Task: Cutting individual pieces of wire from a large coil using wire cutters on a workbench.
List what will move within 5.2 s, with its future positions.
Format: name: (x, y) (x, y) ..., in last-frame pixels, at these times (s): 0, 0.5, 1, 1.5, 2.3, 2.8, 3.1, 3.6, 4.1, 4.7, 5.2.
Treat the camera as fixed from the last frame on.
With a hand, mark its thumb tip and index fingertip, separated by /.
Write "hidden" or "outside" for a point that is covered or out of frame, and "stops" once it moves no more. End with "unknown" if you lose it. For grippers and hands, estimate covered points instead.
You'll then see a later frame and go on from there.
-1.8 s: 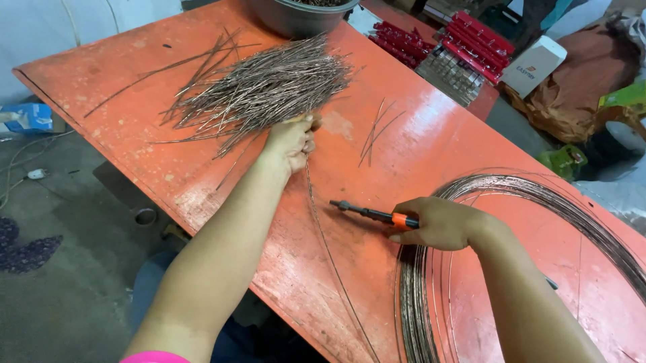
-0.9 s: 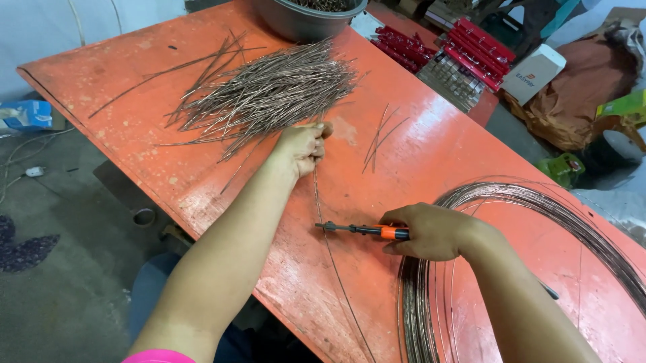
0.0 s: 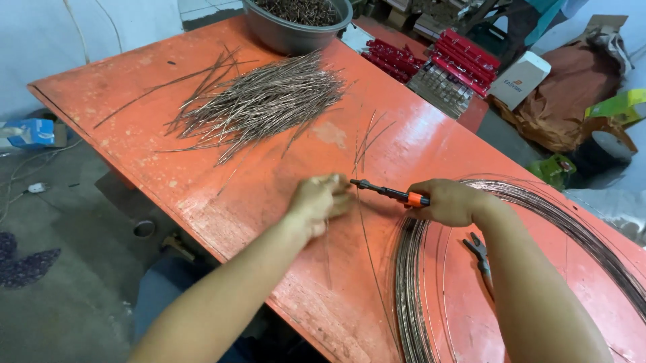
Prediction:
orange and black wire cutters: (406, 198) (411, 200) (407, 206) (410, 207) (427, 221) (397, 252) (372, 262) (370, 261) (375, 260) (409, 256) (431, 282)
short straight wire piece: (327, 237) (355, 261) (352, 262) (352, 255) (305, 156) (291, 158) (281, 139) (279, 141) (317, 184) (349, 257) (340, 238)
long wire strand: (367, 247) (370, 257) (365, 263) (366, 271) (331, 225) (318, 222) (304, 191) (315, 193) (340, 234) (377, 241) (372, 250)
left hand: (336, 177)/(344, 178) (361, 208)/(371, 208) (362, 209)/(373, 207) (358, 208)/(370, 210) (304, 114)/(317, 116) (293, 116)/(303, 115) (277, 95)/(289, 94) (279, 96)/(292, 96) (328, 148)/(335, 150) (364, 214)/(370, 218) (346, 187)/(353, 188)
right hand: (410, 214)/(404, 200) (412, 218)/(415, 215) (411, 228)/(413, 221) (408, 232)/(425, 232) (413, 241)/(430, 243) (391, 268)/(398, 258) (365, 285)/(376, 283) (359, 293)/(379, 289) (368, 294)/(373, 290) (386, 261)/(385, 264) (424, 314)/(438, 317)

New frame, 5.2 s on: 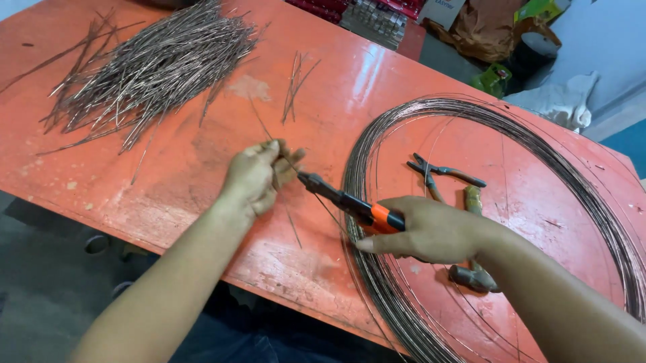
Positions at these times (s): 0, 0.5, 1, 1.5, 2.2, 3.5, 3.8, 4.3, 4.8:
orange and black wire cutters: (368, 213) (391, 229) (415, 241) (375, 264) (376, 247) (383, 231) (404, 249) (423, 253) (383, 207)
short straight wire piece: (283, 197) (300, 208) (319, 227) (269, 191) (294, 209) (327, 237) (345, 272) (317, 244) (290, 215)
long wire strand: (318, 199) (322, 184) (333, 182) (305, 167) (317, 181) (333, 173) (356, 192) (374, 206) (352, 209)
left hand: (275, 142)/(283, 142) (304, 159)/(311, 159) (325, 172)/(332, 177) (280, 133)/(288, 137) (309, 163)/(317, 171) (340, 169)/(332, 180) (364, 194)/(358, 200) (378, 202)/(372, 210) (330, 167)/(324, 177)
right hand: (365, 244)/(382, 243) (393, 257)/(411, 253) (459, 263)/(451, 255) (397, 281)/(392, 267) (390, 274)/(387, 233) (384, 297)/(402, 298) (433, 333)/(431, 322) (473, 345)/(477, 331) (496, 325)/(507, 331)

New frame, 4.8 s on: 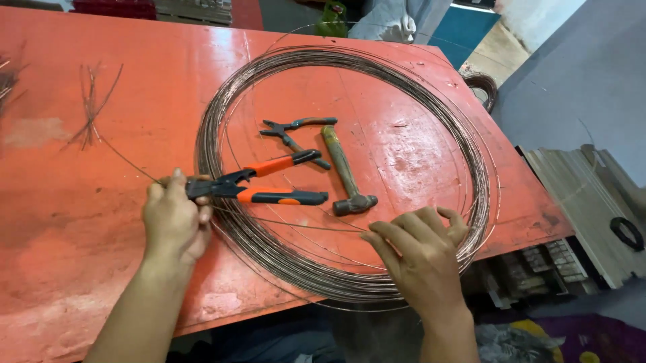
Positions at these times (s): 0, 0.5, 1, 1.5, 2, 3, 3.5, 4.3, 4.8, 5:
orange and black wire cutters: (252, 184) (153, 188) (131, 211) (133, 207) (103, 211) (136, 229) (125, 198) (256, 173) (205, 249) (216, 250)
short straight wire piece: (159, 241) (109, 230) (70, 236) (77, 233) (53, 234) (31, 227) (50, 241) (85, 243) (58, 237) (67, 244)
long wire strand: (207, 205) (124, 219) (129, 253) (142, 245) (110, 239) (98, 226) (99, 213) (137, 187) (101, 227) (98, 227)
left hand: (176, 172)/(175, 186) (62, 165)/(61, 178) (49, 171)/(44, 180) (38, 162)/(38, 174) (5, 165)/(10, 167) outside outside/(15, 180) (86, 176)/(98, 185) (3, 181)/(21, 173) (8, 187)/(27, 182)
right hand: (364, 235)/(374, 235) (310, 259)/(316, 260) (288, 284)/(322, 289) (238, 269)/(257, 272) (111, 263)/(133, 187) (162, 236)/(169, 239) (145, 206)/(161, 214) (261, 211)/(280, 165) (223, 284)/(247, 245) (232, 279)/(246, 251)

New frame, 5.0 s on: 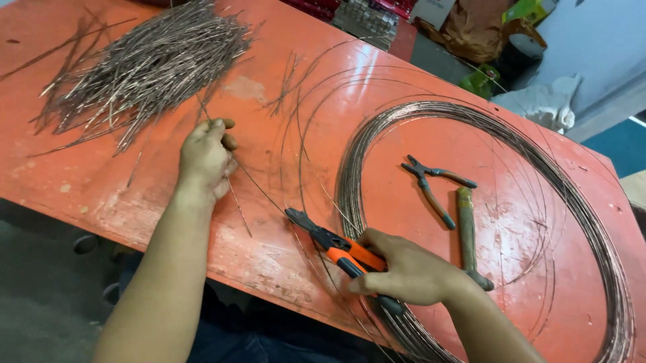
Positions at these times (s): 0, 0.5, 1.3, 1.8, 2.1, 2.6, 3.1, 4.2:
orange and black wire cutters: (343, 252) (311, 258) (350, 216) (372, 196) (359, 211) (345, 210) stops
short straight wire piece: (228, 182) (192, 200) (211, 188) (196, 170) (194, 175) (198, 175) (195, 172) (169, 170)
long wire strand: (252, 179) (215, 198) (225, 157) (212, 155) (208, 154) (206, 149) (202, 147) (164, 134)
left hand: (220, 123)/(232, 125) (164, 126)/(186, 133) (208, 114)/(227, 127) (184, 98)/(210, 111) (181, 101)/(209, 112) (179, 97)/(209, 104) (177, 96)/(204, 100) (137, 84)/(166, 83)
right hand: (350, 287)/(363, 267) (329, 290)/(324, 274) (372, 236)/(354, 234) (393, 206)/(357, 180) (387, 203)/(346, 203) (368, 203)/(343, 201) (363, 207)/(353, 203) (349, 216)/(356, 203)

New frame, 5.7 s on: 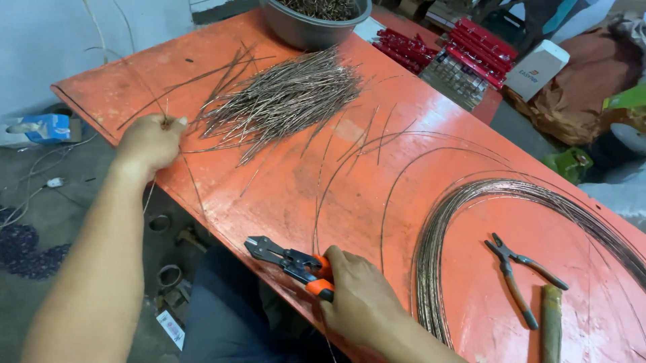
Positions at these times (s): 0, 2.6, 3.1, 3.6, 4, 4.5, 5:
orange and black wire cutters: (315, 274) hidden hidden (477, 274) (474, 260) stops
short straight wire piece: (156, 171) hidden (381, 163) (397, 188) (412, 210) (413, 216) (370, 161)
long wire strand: (172, 129) (185, 122) stops
long wire strand: (339, 159) (339, 159) (339, 159) (339, 159) (339, 159) (395, 139) (400, 164)
left hand: (184, 120)/(182, 136) (289, 106)/(274, 95) (388, 169)/(385, 180) (407, 211)/(393, 222) (415, 233)/(399, 239) (417, 240)/(408, 244) (379, 196)/(374, 201)

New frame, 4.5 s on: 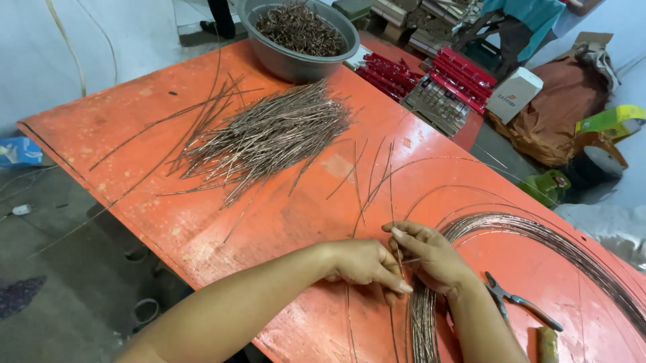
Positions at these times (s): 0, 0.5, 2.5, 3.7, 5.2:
short straight wire piece: (406, 262) (360, 200) hidden (324, 220) (329, 207)
long wire strand: (393, 227) (398, 252) (408, 259) (380, 246) (371, 217)
left hand: (411, 291)/(402, 294) (369, 236)/(364, 241) (379, 213)/(366, 226) (353, 179)/(350, 175) (347, 168)/(352, 166)
right hand: (394, 233)/(385, 229) (389, 254)/(392, 265) outside (378, 339)/(375, 322) (338, 318)/(351, 317)

